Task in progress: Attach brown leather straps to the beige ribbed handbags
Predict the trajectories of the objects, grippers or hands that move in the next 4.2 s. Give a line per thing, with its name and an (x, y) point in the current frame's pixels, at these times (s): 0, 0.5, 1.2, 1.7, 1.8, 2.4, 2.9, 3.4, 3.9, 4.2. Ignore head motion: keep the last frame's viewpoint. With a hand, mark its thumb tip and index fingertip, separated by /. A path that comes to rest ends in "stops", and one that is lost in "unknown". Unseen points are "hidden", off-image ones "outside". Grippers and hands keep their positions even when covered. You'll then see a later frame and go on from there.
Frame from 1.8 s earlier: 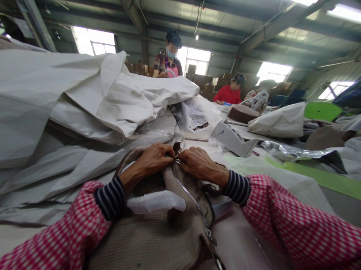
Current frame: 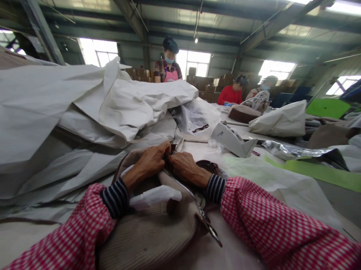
beige ribbed handbag: (158, 218) (157, 214) (153, 217) (152, 215) (152, 215) (153, 214) (153, 215) (165, 187) (159, 194) (158, 199)
left hand: (160, 162)/(169, 155) (158, 161)/(168, 158) (166, 164)/(175, 160) (170, 169)/(169, 168) (169, 169)/(167, 168) (171, 166)/(173, 171) (172, 166)/(173, 167) (172, 161)/(172, 167) (171, 159)/(171, 165) (171, 158)/(169, 163)
right hand: (172, 164)/(171, 163) (171, 163)/(171, 161) (176, 162)/(174, 165) (171, 167)/(170, 167) (170, 171)/(168, 165) (173, 168)/(170, 161) (177, 168)/(170, 161) (179, 169)/(171, 161) (197, 157)/(200, 161) (184, 143)/(187, 149)

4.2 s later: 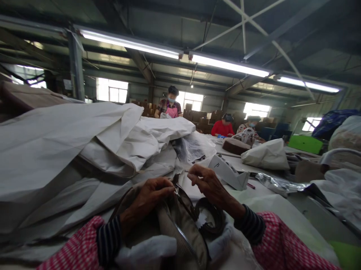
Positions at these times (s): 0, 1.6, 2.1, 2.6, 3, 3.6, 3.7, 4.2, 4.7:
beige ribbed handbag: (164, 234) (179, 213) (182, 218) (173, 222) (165, 226) (165, 227) stops
right hand: (188, 176)/(190, 181) (176, 184)/(175, 185) (174, 189)/(176, 191) (212, 168)/(212, 154) (278, 177)/(285, 189) (289, 178)/(286, 179) (286, 178)/(288, 184) (274, 182)/(287, 190) outside/(354, 190)

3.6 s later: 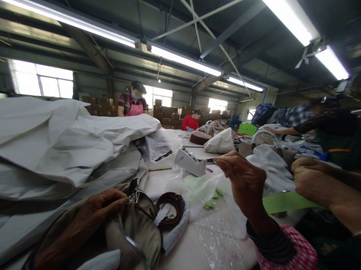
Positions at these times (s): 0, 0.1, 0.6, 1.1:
right hand: (218, 161)/(215, 162) (215, 161)/(216, 166) (207, 166)/(216, 171) (257, 144)/(247, 162)

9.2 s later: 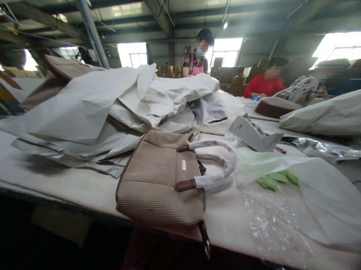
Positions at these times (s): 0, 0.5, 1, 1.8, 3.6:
beige ribbed handbag: (164, 178) (164, 178) (162, 177) (179, 176) (170, 179)

